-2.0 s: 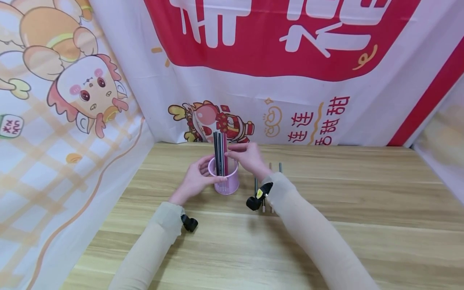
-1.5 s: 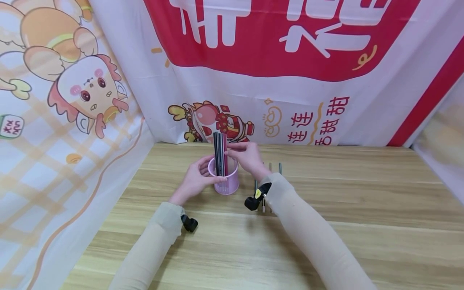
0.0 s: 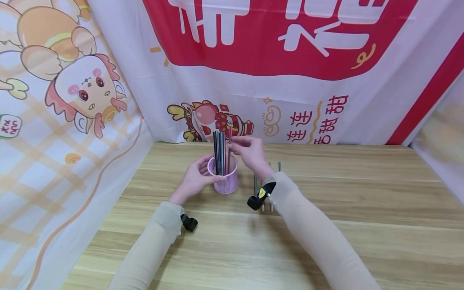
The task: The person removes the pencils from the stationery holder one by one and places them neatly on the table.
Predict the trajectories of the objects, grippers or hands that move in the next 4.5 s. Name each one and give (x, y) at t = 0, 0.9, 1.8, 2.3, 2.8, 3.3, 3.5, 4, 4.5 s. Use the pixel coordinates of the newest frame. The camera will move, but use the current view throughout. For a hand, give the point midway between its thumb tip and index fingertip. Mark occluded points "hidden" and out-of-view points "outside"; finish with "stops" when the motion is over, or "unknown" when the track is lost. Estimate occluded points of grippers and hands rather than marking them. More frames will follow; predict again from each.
red pencil: (229, 153) (249, 133) (271, 139) (280, 150) (288, 168) (293, 181) (292, 184) stops
right hand: (227, 141) (251, 120) (272, 126) (281, 135) (288, 148) (289, 165) (287, 168) stops

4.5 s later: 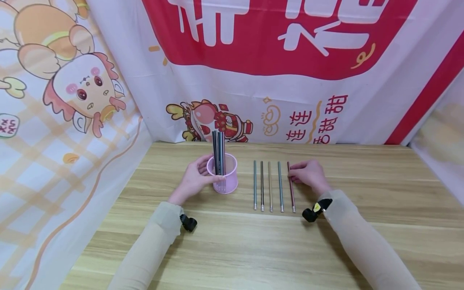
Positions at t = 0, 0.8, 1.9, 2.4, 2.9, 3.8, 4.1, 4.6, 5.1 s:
right hand: (286, 171) (286, 171) (279, 146) (251, 145) (230, 146) (220, 147) (220, 146) (222, 146) (227, 143)

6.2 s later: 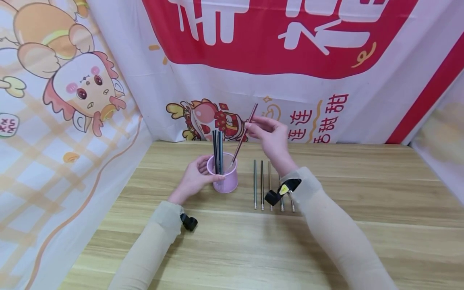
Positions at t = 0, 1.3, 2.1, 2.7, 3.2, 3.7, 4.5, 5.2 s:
red pencil: (244, 135) (291, 138) (303, 161) (305, 184) (303, 188) (303, 187) (303, 188) (298, 180)
right hand: (245, 121) (291, 124) (302, 144) (300, 167) (297, 172) (297, 172) (298, 168) (293, 137)

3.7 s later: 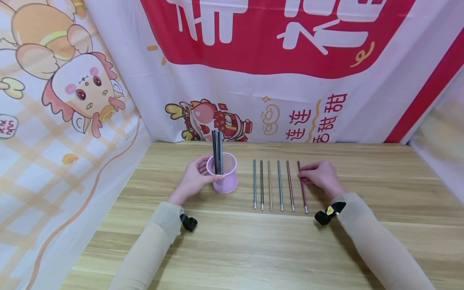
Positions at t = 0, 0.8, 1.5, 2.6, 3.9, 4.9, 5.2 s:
blue-gray pencil: hidden hidden hidden hidden (224, 153) (241, 142) (256, 131)
right hand: (296, 172) (297, 168) (292, 136) (226, 146) (220, 145) (241, 131) (259, 119)

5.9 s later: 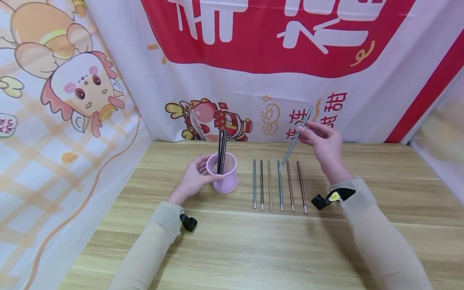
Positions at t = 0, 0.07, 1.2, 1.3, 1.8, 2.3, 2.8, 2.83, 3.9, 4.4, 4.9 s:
blue-gray pencil: (296, 139) (298, 141) (316, 179) (316, 181) (315, 188) stops
right hand: (298, 125) (300, 127) (312, 163) (311, 165) (308, 172) (307, 172) (307, 172) (307, 172) (318, 153) (305, 147) (268, 155)

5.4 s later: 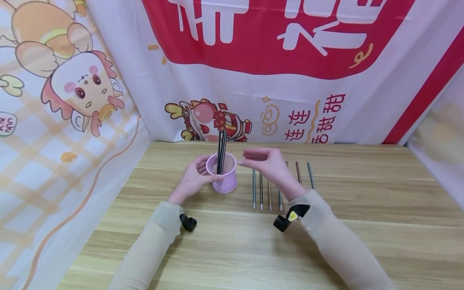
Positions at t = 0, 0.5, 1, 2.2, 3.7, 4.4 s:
black pencil: hidden hidden (224, 152) (228, 152) (261, 132) (299, 136)
right hand: (238, 156) (226, 151) (221, 148) (226, 144) (265, 119) (303, 122)

